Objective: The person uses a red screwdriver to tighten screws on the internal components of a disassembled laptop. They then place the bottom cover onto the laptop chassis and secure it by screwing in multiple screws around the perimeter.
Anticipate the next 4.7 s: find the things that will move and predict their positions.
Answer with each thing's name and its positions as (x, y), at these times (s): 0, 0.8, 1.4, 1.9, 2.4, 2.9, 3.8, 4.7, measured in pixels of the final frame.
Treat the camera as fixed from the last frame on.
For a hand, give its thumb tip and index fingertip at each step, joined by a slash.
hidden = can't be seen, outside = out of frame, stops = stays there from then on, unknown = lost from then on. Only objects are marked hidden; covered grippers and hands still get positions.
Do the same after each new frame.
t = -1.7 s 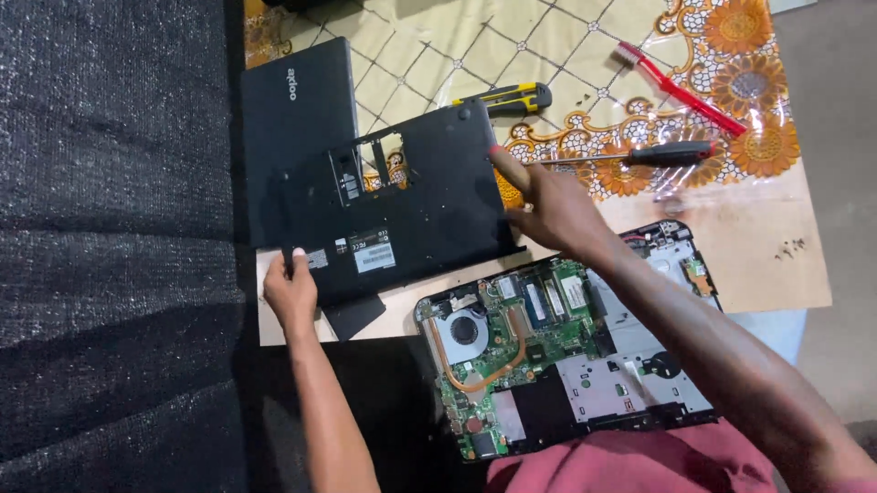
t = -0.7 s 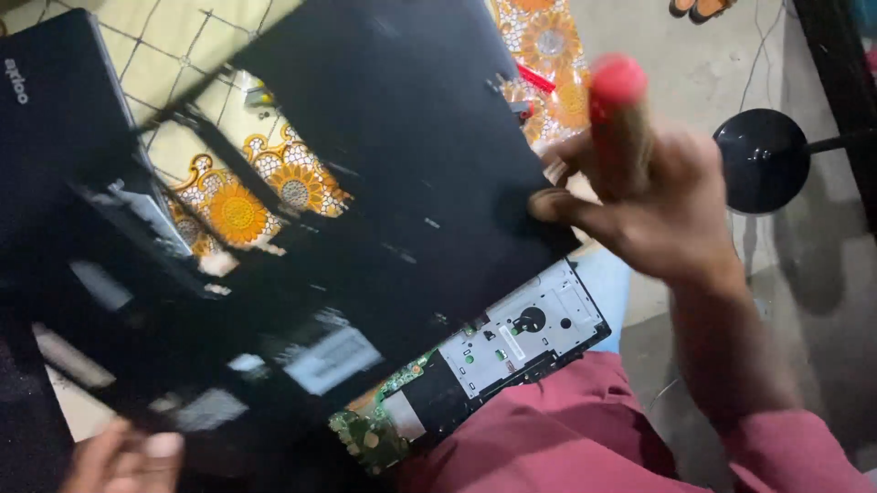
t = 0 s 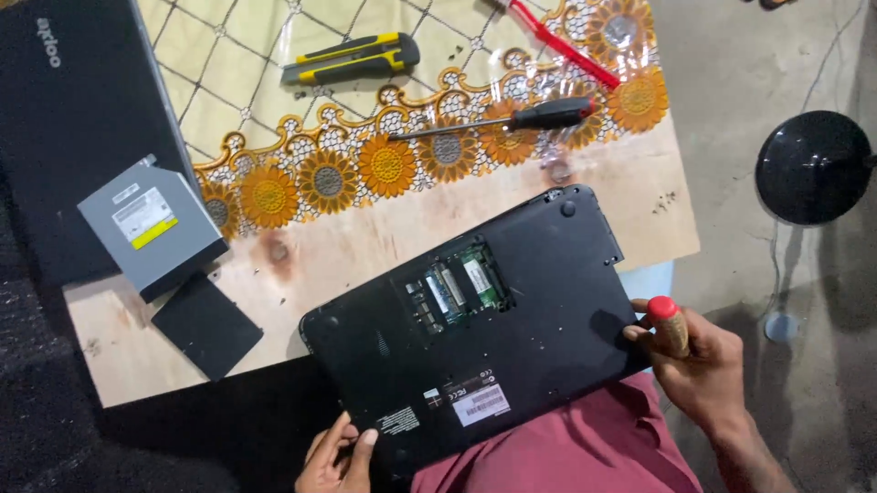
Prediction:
black laptop bottom cover: (473, 329) (456, 327) (489, 314) (500, 300) (503, 310) (482, 323) (456, 345) (511, 404)
laptop chassis with motherboard: (463, 294) (463, 294) (475, 297) (472, 293) (476, 299) (471, 290) (455, 297) (526, 350)
red screwdriver with tan grip: (669, 326) (646, 326) (658, 323) (664, 304) (655, 302) (574, 239) (485, 203) hidden
left hand: (376, 432)/(348, 414) (348, 380)/(334, 375) (472, 243)/(476, 214) (469, 239)/(473, 213) (468, 237)/(472, 215) (440, 246)/(455, 202) (320, 315)/(317, 307) outside/(317, 444)
right hand: (627, 332)/(636, 310) (608, 336)/(617, 308) (614, 326)/(623, 302) (620, 310)/(627, 288) (618, 306)/(627, 292) (542, 240)/(553, 246) (481, 237)/(511, 225) (661, 313)/(648, 272)

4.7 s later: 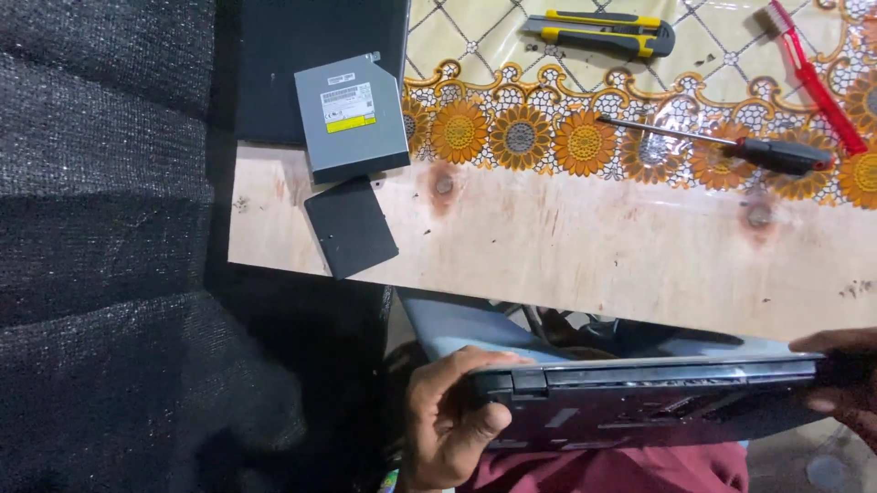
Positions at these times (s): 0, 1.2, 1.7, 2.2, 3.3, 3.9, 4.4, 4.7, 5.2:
black laptop bottom cover: (651, 415) (674, 427) (675, 418) (663, 408) (694, 410) (738, 424) (744, 432) (765, 438) (756, 430)
laptop chassis with motherboard: (651, 374) (675, 402) (674, 387) (661, 388) (683, 391) (726, 407) (735, 414) (754, 418) (742, 413)
red screwdriver with tan grip: hidden outside (742, 447) (741, 448) (845, 441) outside outside outside outside
left hand: (499, 415)/(516, 364) (560, 401)/(530, 380) (556, 409)/(524, 376) (560, 414)/(523, 382) (536, 424)/(504, 387) (719, 426)/(657, 393) (685, 448)/(621, 398) (752, 464)/(665, 395) (733, 434)/(673, 388)
right hand: (805, 397)/(803, 351) (795, 427)/(812, 391) (672, 446)/(722, 432) (662, 407)/(721, 431) (731, 401)/(814, 426) (753, 417)/(830, 467) (808, 453)/outside (831, 444)/outside outside

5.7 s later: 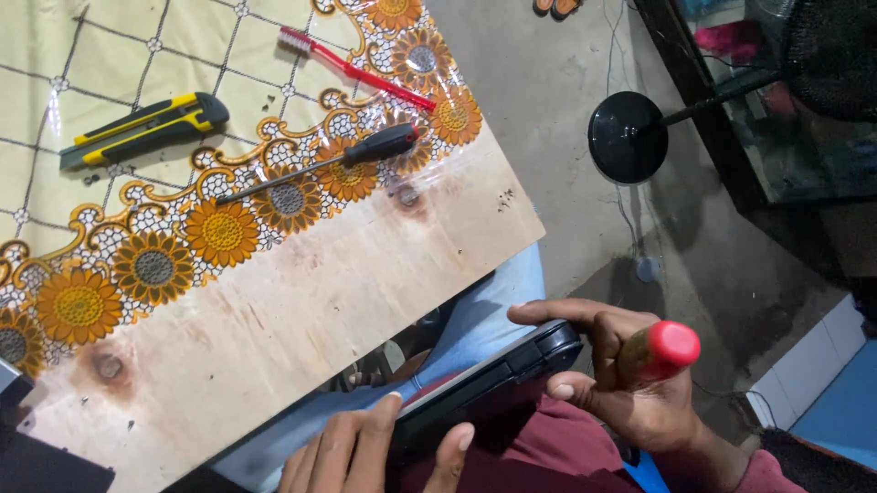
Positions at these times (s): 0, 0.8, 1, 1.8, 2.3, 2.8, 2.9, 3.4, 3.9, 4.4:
black laptop bottom cover: (445, 422) (449, 394) (425, 385) (394, 355) (369, 360) (358, 362) (354, 366) (351, 370) (395, 389) (457, 380)
laptop chassis with motherboard: (441, 394) (440, 373) (401, 412) (367, 346) (348, 328) (331, 337) (328, 340) (333, 344) (382, 354) (440, 354)
red screwdriver with tan grip: (658, 352) (647, 343) (576, 308) (562, 323) (563, 314) (555, 315) (549, 316) (548, 315) (549, 298) (569, 276)
left hand: (464, 424)/(396, 398) (454, 409)/(391, 400) (404, 363)/(359, 366) (357, 281)/(332, 295) (310, 290)/(322, 277) (137, 456)/(121, 442) (153, 445)/(145, 427) (152, 441)/(165, 439) outside outside
right hand: (549, 380)/(604, 389) (545, 377)/(598, 366) (526, 359)/(569, 339) (520, 366)/(568, 353) (519, 351)/(556, 345) (517, 353)/(556, 346) (514, 352)/(551, 345) (513, 353)/(551, 346) (525, 339)/(554, 330) (547, 321)/(542, 300)

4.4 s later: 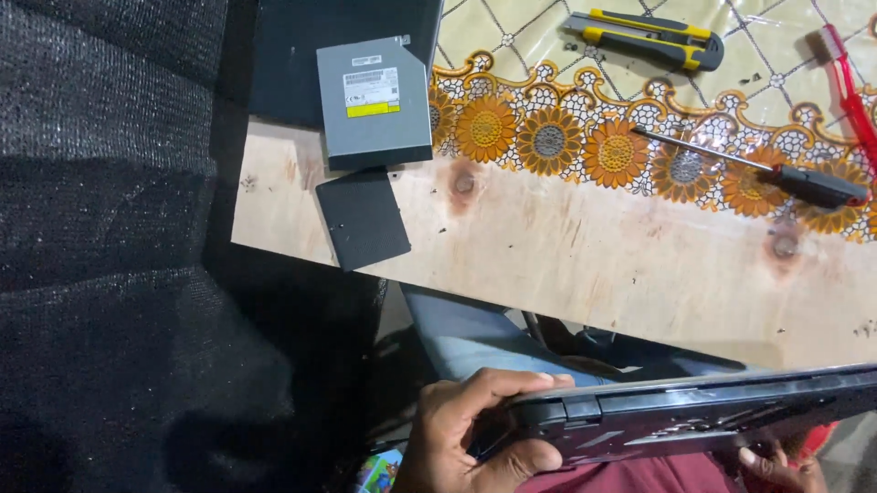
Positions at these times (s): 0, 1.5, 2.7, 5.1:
black laptop bottom cover: (699, 431) (706, 341) (697, 370) (685, 354)
laptop chassis with motherboard: (699, 397) (706, 289) (659, 303) (734, 296)
red screwdriver with tan grip: (814, 440) outside outside outside
left hand: (555, 452)/(551, 385) (552, 263)/(551, 210) (525, 366)/(552, 322) unknown
right hand: (744, 452)/(750, 429) outside outside outside

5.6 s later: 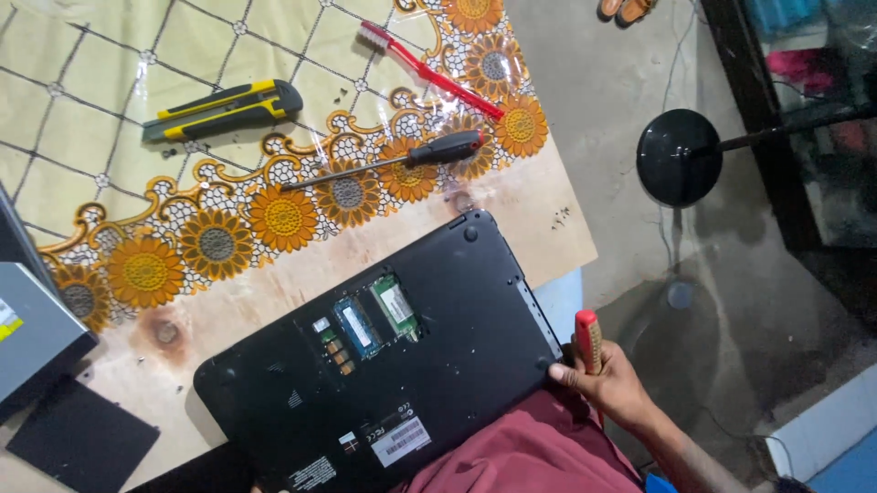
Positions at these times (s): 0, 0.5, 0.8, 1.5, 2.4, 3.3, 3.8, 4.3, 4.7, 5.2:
black laptop bottom cover: (384, 367) (382, 371) (398, 366) (403, 374) (390, 377) stops
laptop chassis with motherboard: (367, 326) (360, 330) (394, 317) (401, 325) (367, 339) stops
red screwdriver with tan grip: (589, 345) (582, 338) (586, 344) (586, 361) (623, 342) (711, 352) (683, 373) (683, 381) (660, 351) (657, 288)
small black screw: hidden hidden hidden hidden hidden hidden (483, 353) (486, 358) (478, 348) (498, 280)
right hand: (550, 371)/(591, 380) (542, 369)/(582, 371) (548, 372)/(570, 373) (548, 392)/(590, 392) (613, 343)/(595, 343) (699, 355)/(758, 323) (657, 380)/(665, 336) (667, 381)/(805, 362) (643, 366)/(767, 348) (646, 294)/(757, 276)

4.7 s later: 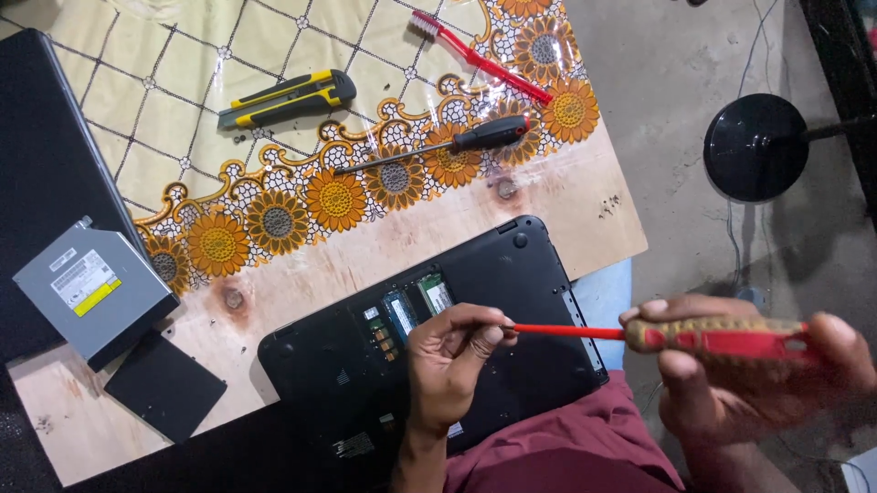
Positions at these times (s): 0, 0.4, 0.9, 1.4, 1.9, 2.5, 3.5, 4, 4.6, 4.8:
red screwdriver with tan grip: (692, 337) (696, 274) (654, 204) (644, 199) (640, 202) (605, 220) (575, 233) (574, 238) (581, 244) (586, 245)
small black screw: (507, 326) (530, 261) (529, 203) (526, 203) (526, 202) (525, 197) (515, 201) stops
left hand: (502, 330)/(503, 317) (496, 287)/(494, 269) (516, 240)/(512, 222) (513, 241)/(512, 222) (514, 242)/(514, 224) (523, 241)/(517, 219) (528, 233)/(518, 206) stops
right hand: (675, 353)/(808, 337) (684, 281)/(807, 263) (633, 214)/(722, 189) (623, 207)/(705, 172) (616, 211)/(698, 179) (581, 235)/(644, 211) (553, 264)/(602, 242) (551, 268)/(591, 255) (558, 276)/(602, 264) (561, 275)/(617, 260)

